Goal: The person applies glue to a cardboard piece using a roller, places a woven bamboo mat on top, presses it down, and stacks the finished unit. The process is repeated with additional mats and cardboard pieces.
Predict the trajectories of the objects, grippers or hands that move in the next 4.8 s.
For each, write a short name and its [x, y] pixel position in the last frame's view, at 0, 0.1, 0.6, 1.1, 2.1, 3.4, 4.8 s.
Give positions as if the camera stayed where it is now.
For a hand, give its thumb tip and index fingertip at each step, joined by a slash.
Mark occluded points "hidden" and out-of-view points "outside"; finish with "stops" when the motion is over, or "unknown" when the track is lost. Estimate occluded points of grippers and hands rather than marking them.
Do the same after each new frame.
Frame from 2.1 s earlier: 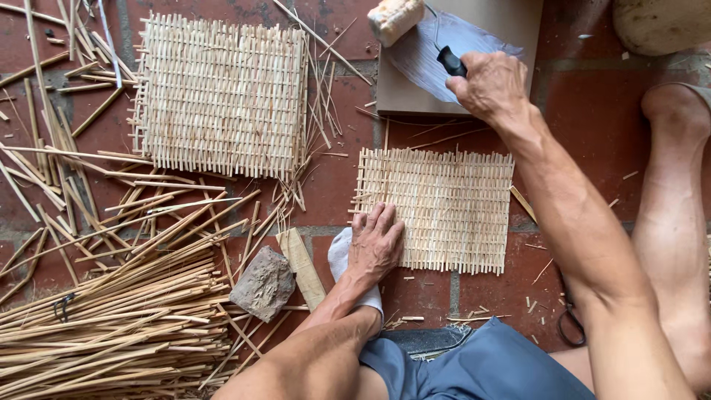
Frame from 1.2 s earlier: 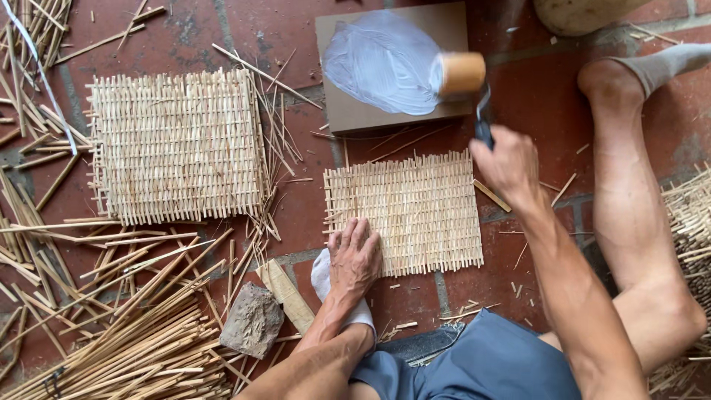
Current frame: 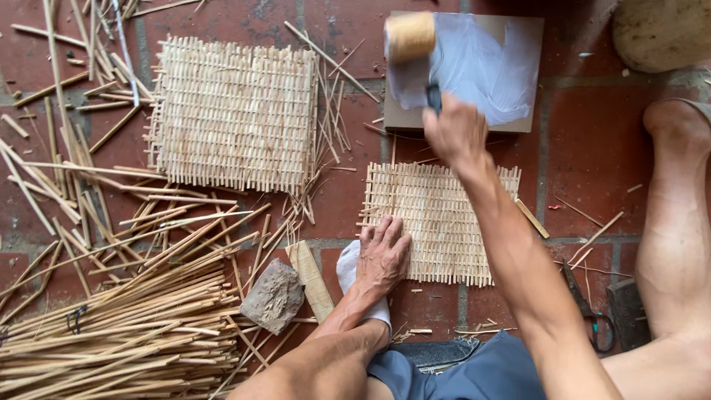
glue roller with black handle: [412, 37] [410, 10] [404, 104] [514, 113] [400, 71] [519, 35] [518, 115]
right hand: [436, 113]/[441, 120] [434, 90]/[439, 100] [473, 143]/[476, 131] [595, 130]/[597, 105] [499, 70]/[492, 53] [604, 68]/[613, 47] [607, 128]/[607, 103]

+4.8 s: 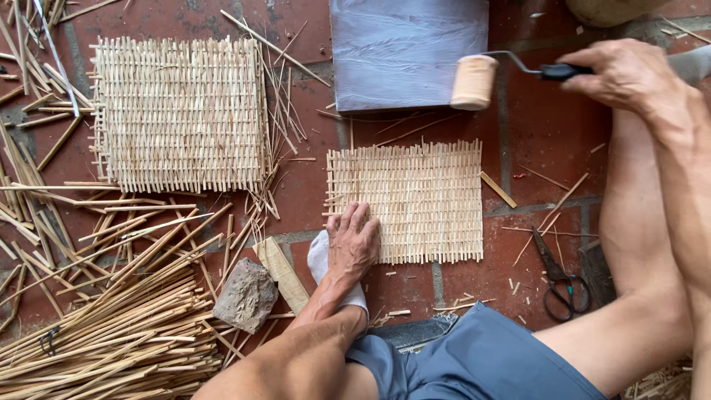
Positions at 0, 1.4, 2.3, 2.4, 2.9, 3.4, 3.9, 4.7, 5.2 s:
glue roller with black handle: [475, 81] outside hidden hidden hidden hidden hidden hidden hidden
rectangular cardboard sheet: [409, 49] [409, 49] [409, 49] [409, 59] [411, 46] [434, 162] [408, 198] [413, 187] [419, 190]
left hand: [375, 231]/[376, 218] [376, 255]/[372, 207] [307, 14]/[313, 61] [319, 3]/[324, 54] outside/[329, 16] [316, 142]/[316, 127] [333, 214]/[332, 198] [340, 207]/[346, 195] [346, 202]/[352, 192]
right hand: [562, 85]/[561, 59] outside [507, 54]/[497, 37] [496, 53]/[479, 37] [505, 47]/[488, 43] [547, 164]/[542, 136] [481, 214]/[478, 182] [485, 204]/[474, 175] [488, 204]/[480, 181]

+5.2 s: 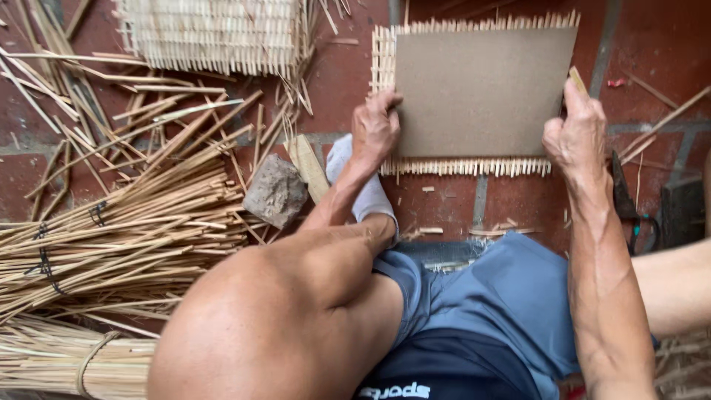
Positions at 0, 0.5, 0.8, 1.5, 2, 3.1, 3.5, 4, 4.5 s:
rectangular cardboard sheet: [482, 93] [477, 100] [479, 106] [471, 108] [477, 100] [479, 91] [492, 91] [441, 182] hidden
woven bamboo mat: [473, 96] [473, 96] [473, 96] [473, 96] [473, 96] [473, 96] [481, 92] [446, 167] [676, 270]
left hand: [389, 104]/[398, 92] [383, 92]/[396, 90] [387, 95]/[394, 88] [377, 101]/[384, 90] [394, 108]/[395, 88] [428, 120]/[431, 97] [427, 124]/[434, 96] [387, 117]/[406, 117] [468, 63]/[513, 90]
right hand: [567, 119]/[564, 88] [576, 114]/[565, 101] [570, 116]/[564, 97] [578, 119]/[558, 83] [580, 102]/[575, 77] [559, 96]/[569, 87] [567, 94]/[570, 79] [540, 245]/[546, 236] outside

